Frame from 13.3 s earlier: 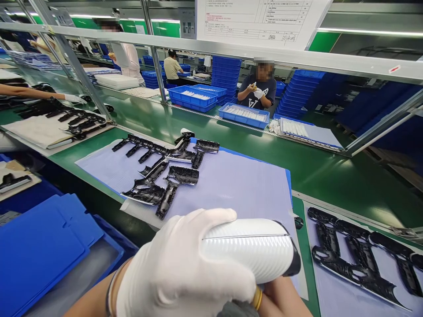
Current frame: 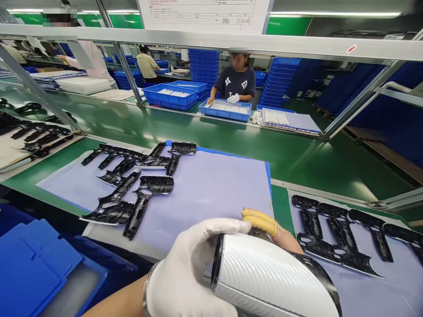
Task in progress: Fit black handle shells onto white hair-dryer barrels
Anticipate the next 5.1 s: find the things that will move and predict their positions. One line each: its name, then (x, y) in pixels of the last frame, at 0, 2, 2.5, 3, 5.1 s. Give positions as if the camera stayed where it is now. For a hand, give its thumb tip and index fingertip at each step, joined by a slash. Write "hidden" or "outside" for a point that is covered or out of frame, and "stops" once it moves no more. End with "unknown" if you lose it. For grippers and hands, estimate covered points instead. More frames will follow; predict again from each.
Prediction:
white and black hair-dryer housing: (271, 275) (254, 188) (274, 155) (263, 155) (243, 148)
left hand: (239, 279)/(238, 226) (214, 202)/(233, 209) unknown
right hand: (250, 242)/(240, 224) (273, 187)/(273, 175) (272, 163)/(275, 164) (264, 148)/(267, 148) (260, 250)/(246, 223)

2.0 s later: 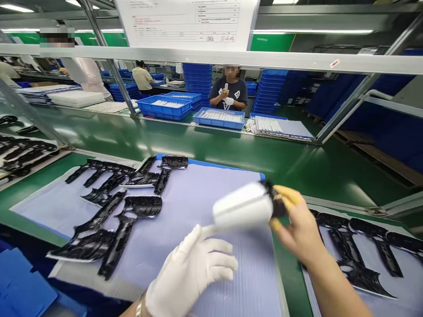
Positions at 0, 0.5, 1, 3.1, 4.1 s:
white and black hair-dryer housing: (248, 207) (269, 163) (257, 163) (170, 160) (170, 160)
white and black hair-dryer housing: hidden hidden hidden (247, 301) outside
right hand: (268, 205)/(267, 192) (267, 172)/(271, 173) (258, 158)/(261, 157) (254, 296)/(238, 258) (244, 308)/(236, 274)

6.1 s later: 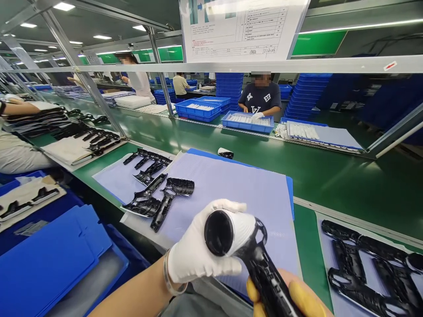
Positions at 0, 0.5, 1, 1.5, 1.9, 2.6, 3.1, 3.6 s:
white and black hair-dryer housing: (239, 238) (256, 240) (267, 250) (279, 266) (286, 275) (295, 288) (292, 293) (296, 292)
left hand: (245, 276)/(240, 209) (248, 288)/(239, 209) (255, 316)/(244, 216) (245, 285)/(248, 227) (250, 297)/(249, 231) outside/(251, 248) outside/(256, 248) outside/(256, 251)

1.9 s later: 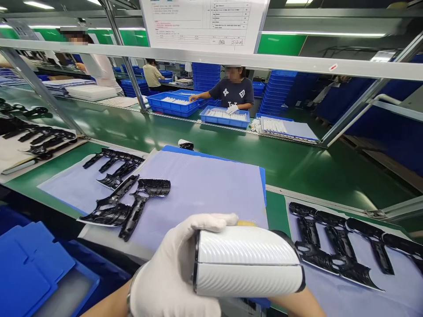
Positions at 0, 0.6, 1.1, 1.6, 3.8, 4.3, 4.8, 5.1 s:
white and black hair-dryer housing: (249, 262) (255, 272) (255, 276) (256, 275) (258, 161) (266, 157) (253, 158) (225, 155)
black hair-dryer half shell: (110, 208) (110, 208) (110, 208) (110, 208) (110, 208) (110, 208) (110, 208) (120, 204)
left hand: (219, 289)/(219, 224) outside/(224, 240) outside/(227, 239) outside/(225, 243) (209, 216)/(218, 215) unknown

